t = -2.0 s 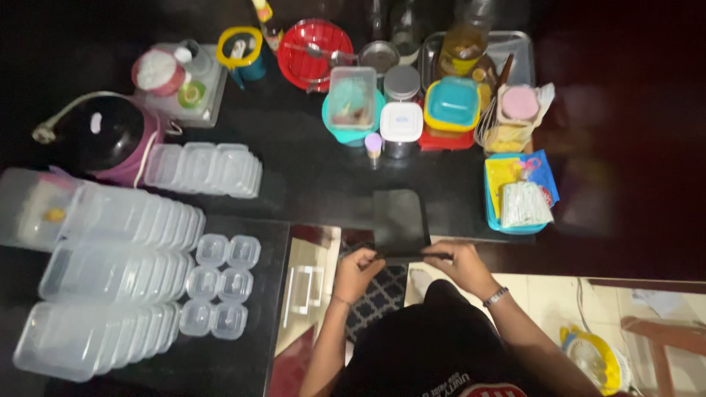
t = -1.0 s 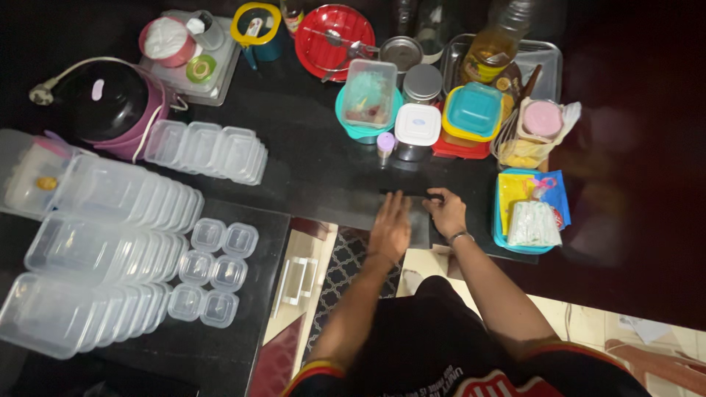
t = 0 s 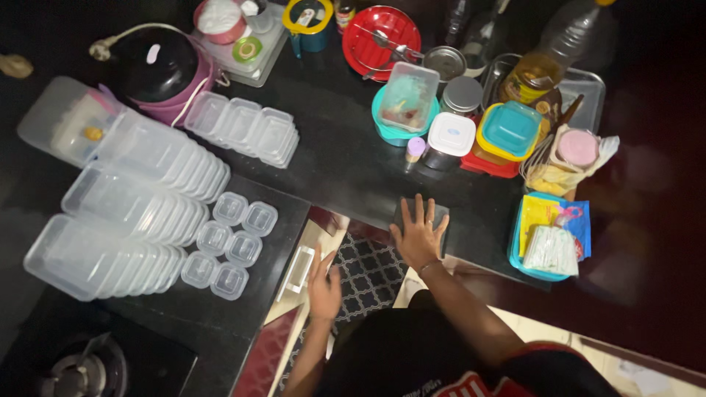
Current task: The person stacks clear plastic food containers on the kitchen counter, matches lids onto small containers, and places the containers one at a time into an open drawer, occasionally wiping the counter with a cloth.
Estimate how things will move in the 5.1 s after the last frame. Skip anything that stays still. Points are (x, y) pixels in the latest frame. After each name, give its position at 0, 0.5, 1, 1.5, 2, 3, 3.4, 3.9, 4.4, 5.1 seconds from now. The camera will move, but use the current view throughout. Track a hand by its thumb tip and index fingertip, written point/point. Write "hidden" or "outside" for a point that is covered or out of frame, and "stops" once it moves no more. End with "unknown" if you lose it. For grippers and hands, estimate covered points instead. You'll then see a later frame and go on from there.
dark grey cloth: (422, 224) (473, 217) (475, 216) (474, 226) (469, 237) stops
small clear square container: (260, 219) (260, 219) (260, 219) (260, 219) (260, 219) (260, 219) (260, 219) (260, 219) (260, 219) (292, 249)
small clear square lid: (260, 217) (260, 217) (260, 217) (260, 217) (260, 217) (260, 217) (260, 217) (260, 217) (260, 217) (299, 245)
left hand: (336, 267)/(333, 250) (326, 276)/(322, 257) (340, 266)/(339, 249) (317, 268)/(318, 256) (234, 287)/(236, 275) (125, 369)/(134, 355) (118, 374)/(126, 361) (175, 286)/(181, 276) (228, 280)/(233, 271) (151, 347)/(154, 332)
right hand: (390, 226)/(403, 199) (440, 218)/(458, 192) (443, 219)/(461, 192) (446, 231)/(463, 201) (398, 290)/(409, 265) (300, 283)/(299, 269) (263, 283)/(258, 273) (327, 219)/(323, 211) (284, 226)/(285, 219) (311, 245)/(307, 235)

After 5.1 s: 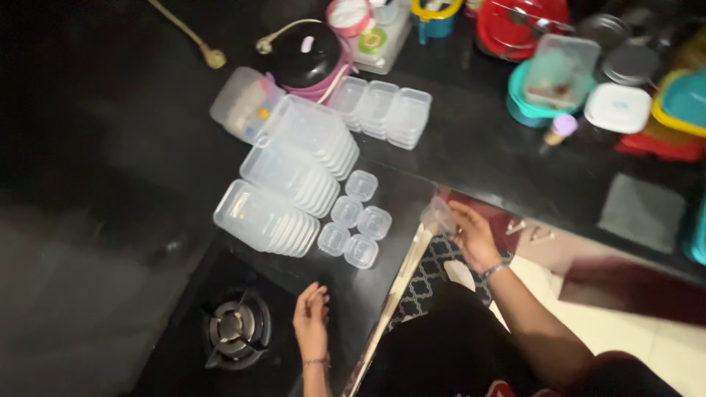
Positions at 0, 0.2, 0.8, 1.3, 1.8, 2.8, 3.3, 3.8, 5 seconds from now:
small clear square container: (437, 217) (424, 279) (408, 340) (545, 382) outside outside outside (481, 394) (365, 312)
small clear square lid: (443, 214) (430, 278) (412, 336) (548, 377) outside outside outside (521, 380) (562, 228)
left hand: (318, 296)/(316, 285) (384, 309)/(367, 265) (435, 343)/(397, 307) (571, 392)/(517, 338) outside/(657, 357) outside outside/(632, 378) outside/(498, 357) (374, 314)/(366, 288)
right hand: (456, 215)/(449, 206) (437, 273)/(429, 267) (426, 340)/(420, 321) (568, 375)/(549, 360) outside/(683, 387) outside outside/(666, 396) (554, 395)/(528, 375) (571, 245)/(558, 233)

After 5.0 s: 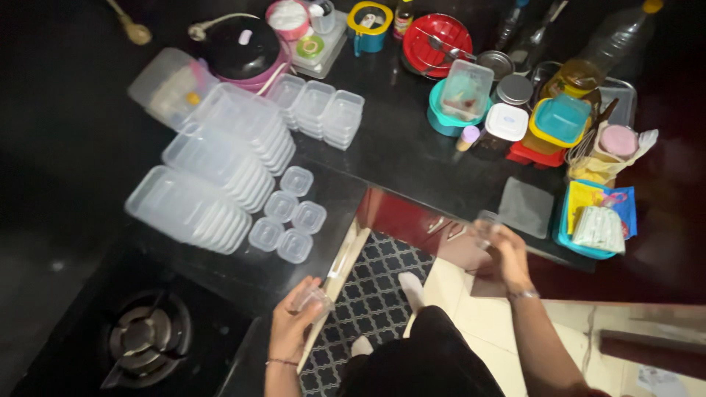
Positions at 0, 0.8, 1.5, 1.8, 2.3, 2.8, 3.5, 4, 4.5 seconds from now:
small clear square container: (311, 302) (368, 250) (376, 229) (378, 260) (407, 260) (461, 184) stops
small clear square lid: (485, 227) (428, 170) stops
left hand: (319, 305)/(311, 280) (376, 252)/(357, 235) (388, 227)/(370, 217) (362, 248)/(365, 251) (364, 285)/(361, 271) (292, 260)/(296, 250) (299, 244)/(303, 236) (275, 270)/(279, 262) (258, 284)/(263, 274)
right hand: (492, 241)/(482, 232) (424, 183)/(432, 171) (424, 198)/(424, 178) (382, 279)/(383, 243) (404, 276)/(414, 245) (460, 198)/(469, 170) (457, 198)/(460, 170) (458, 198)/(464, 162) (399, 239)/(395, 233)

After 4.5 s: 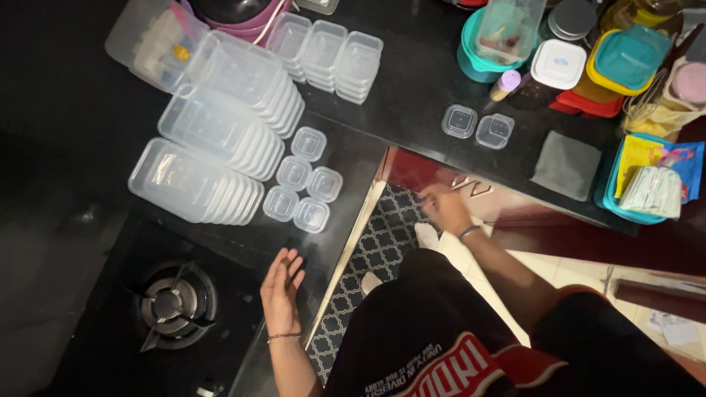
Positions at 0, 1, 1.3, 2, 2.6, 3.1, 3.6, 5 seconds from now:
cream wooden drawer: (362, 221) (360, 233) (362, 232) (382, 224) (401, 232) (407, 235) stops
left hand: (282, 265)/(286, 251) (253, 344)/(257, 325) (250, 331)/(254, 313) (265, 306)/(271, 289) (284, 301)/(293, 284) (292, 288)/(302, 273) (302, 280)/(311, 267) (307, 278)/(316, 266)
right hand: (428, 201)/(423, 195) (362, 225)/(372, 208) (359, 229)/(370, 215) (381, 246)/(409, 227) (422, 260)/(453, 240) (440, 266)/(473, 249) stops

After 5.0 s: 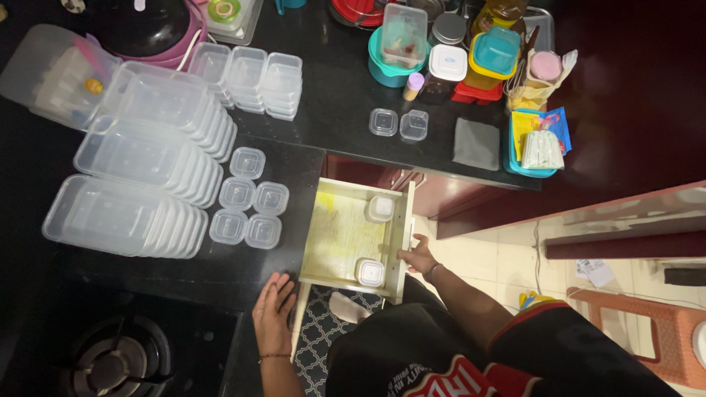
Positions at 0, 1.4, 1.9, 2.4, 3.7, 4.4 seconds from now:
small clear square container: (414, 126) (414, 126) (414, 126) (414, 126) (494, 200) (500, 238)
left hand: (271, 285)/(277, 274) (276, 284)/(281, 274) (278, 280)/(283, 270) (289, 271)/(293, 261) (402, 251)/(393, 244) (479, 257)/(453, 231)
right hand: (398, 255)/(416, 236) (402, 256)/(418, 239) (421, 252)/(429, 245) (442, 244)/(440, 239) (460, 223)/(469, 210) (482, 263)/(485, 230)

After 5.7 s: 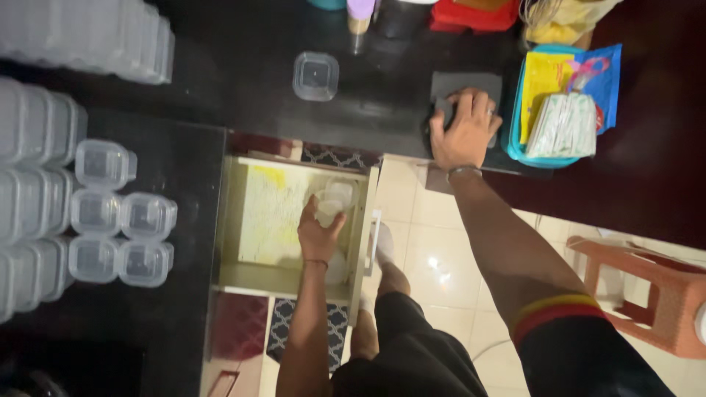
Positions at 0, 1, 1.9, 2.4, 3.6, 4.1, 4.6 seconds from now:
small clear square container: (330, 206) (344, 183) (345, 195) stops
small clear square lid: (316, 76) (316, 76) (316, 76) (320, 16) (341, 260) (341, 266) (339, 259)
left hand: (342, 215)/(312, 197) (356, 191)/(324, 175) (298, 195)/(288, 187) (353, 60)/(318, 18) (350, 270)/(340, 246) (346, 278)/(343, 257) (346, 278)/(344, 246)
right hand: (437, 114)/(450, 100) (439, 103)/(450, 89) (436, 112)/(448, 97) (441, 115)/(456, 101) (467, 127)/(476, 112) (464, 129)/(470, 113) (460, 128)/(468, 113)

